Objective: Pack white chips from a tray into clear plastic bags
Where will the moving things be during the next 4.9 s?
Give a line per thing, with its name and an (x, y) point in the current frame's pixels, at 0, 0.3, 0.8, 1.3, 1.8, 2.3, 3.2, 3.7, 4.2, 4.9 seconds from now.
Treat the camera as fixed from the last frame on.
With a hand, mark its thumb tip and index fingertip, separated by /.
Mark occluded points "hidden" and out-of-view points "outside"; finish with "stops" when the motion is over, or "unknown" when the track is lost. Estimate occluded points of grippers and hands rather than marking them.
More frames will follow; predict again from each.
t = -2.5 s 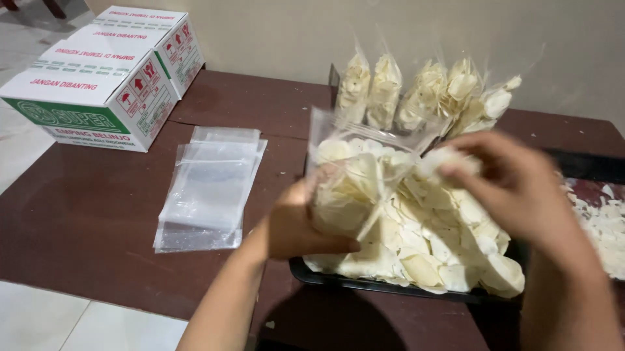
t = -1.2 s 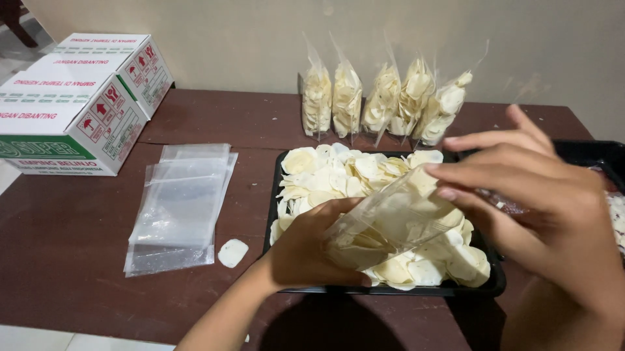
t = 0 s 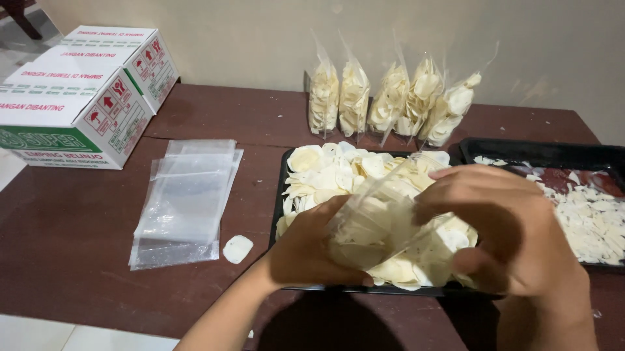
clear zip bag of white chips: (376, 222) (370, 214) (335, 205) (334, 205) (342, 205) (342, 206) (342, 195) (339, 205) (317, 185) (303, 181)
left hand: (368, 286)/(373, 209) (363, 282)/(365, 206) (346, 264)/(336, 182) (344, 230)/(328, 169) (336, 205)/(339, 153) (296, 192)/(313, 205) (285, 171)/(296, 127) (312, 175)/(322, 138) (319, 236)/(304, 152) (309, 228)/(299, 166)
right hand: (448, 265)/(421, 224) (496, 199)/(450, 192) (356, 148)/(348, 154) (368, 181)/(366, 171) (384, 172)/(369, 171) (402, 177)/(395, 207) (401, 154)/(378, 145) (344, 210)/(342, 172) (392, 210)/(392, 212) (344, 261)/(338, 255)

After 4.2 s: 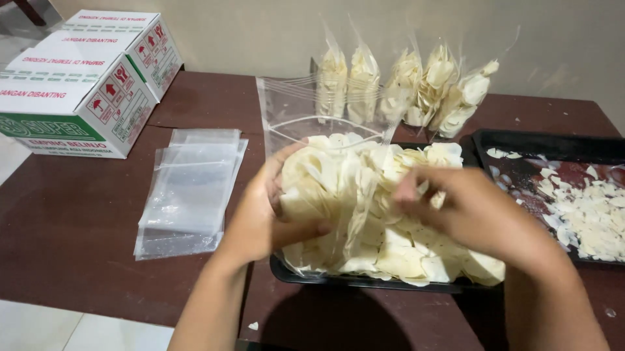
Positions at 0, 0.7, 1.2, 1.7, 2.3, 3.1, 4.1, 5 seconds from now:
clear zip bag of white chips: (322, 180) (309, 176) (330, 179) (375, 201) (378, 201) (373, 206) (371, 211) (319, 180)
pinch of white chips: hidden hidden (373, 214) (404, 173) hidden hidden hidden hidden
left hand: (324, 233)/(309, 146) (314, 225)/(305, 160) (332, 227)/(321, 161) (367, 249)/(363, 208) (366, 253)/(363, 192) (364, 259)/(364, 193) (359, 264)/(365, 215) (306, 232)/(308, 173)
right hand: (400, 207)/(400, 208) (349, 257)/(343, 251) (377, 225)/(362, 221) (462, 185)/(432, 174) (443, 185)/(420, 176) (439, 212)/(399, 203) (463, 224)/(420, 234) (471, 138)/(470, 132)

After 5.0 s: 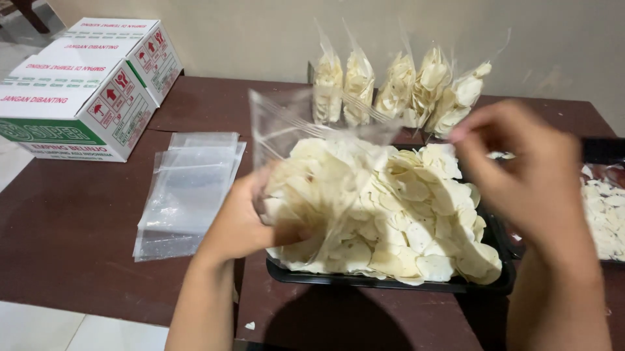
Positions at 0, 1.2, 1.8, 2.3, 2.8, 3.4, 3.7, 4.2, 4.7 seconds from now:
clear zip bag of white chips: (314, 180) (332, 184) (372, 214) (371, 216) (373, 219) (372, 215) (364, 216) (324, 165) (310, 157)
pinch of white chips: hidden (399, 169) (390, 194) (388, 194) hidden hidden hidden hidden hidden
left hand: (302, 232)/(304, 174) (323, 231)/(323, 177) (358, 255)/(348, 226) (358, 261)/(366, 201) (357, 260)/(364, 186) (340, 270)/(345, 181) (325, 256)/(339, 204) (310, 220)/(307, 162) (307, 214)/(299, 156)
right hand: (463, 137)/(461, 132) (411, 175)/(406, 176) (405, 203)/(404, 197) (402, 213)/(411, 204) (395, 233)/(389, 221) (433, 193)/(413, 188) (462, 212)/(459, 208) (432, 253)/(406, 219) (408, 205)/(400, 194)

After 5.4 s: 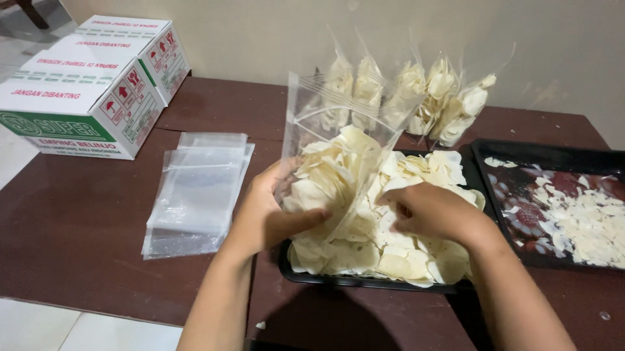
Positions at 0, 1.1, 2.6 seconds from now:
clear zip bag of white chips: (340, 164) (372, 207) (376, 216)
pinch of white chips: (389, 207) (380, 194) hidden
left hand: (326, 217)/(318, 163) (345, 253)/(357, 200) (362, 258)/(373, 204)
right hand: (398, 232)/(381, 206) (415, 191)/(418, 184) (415, 217)/(398, 206)

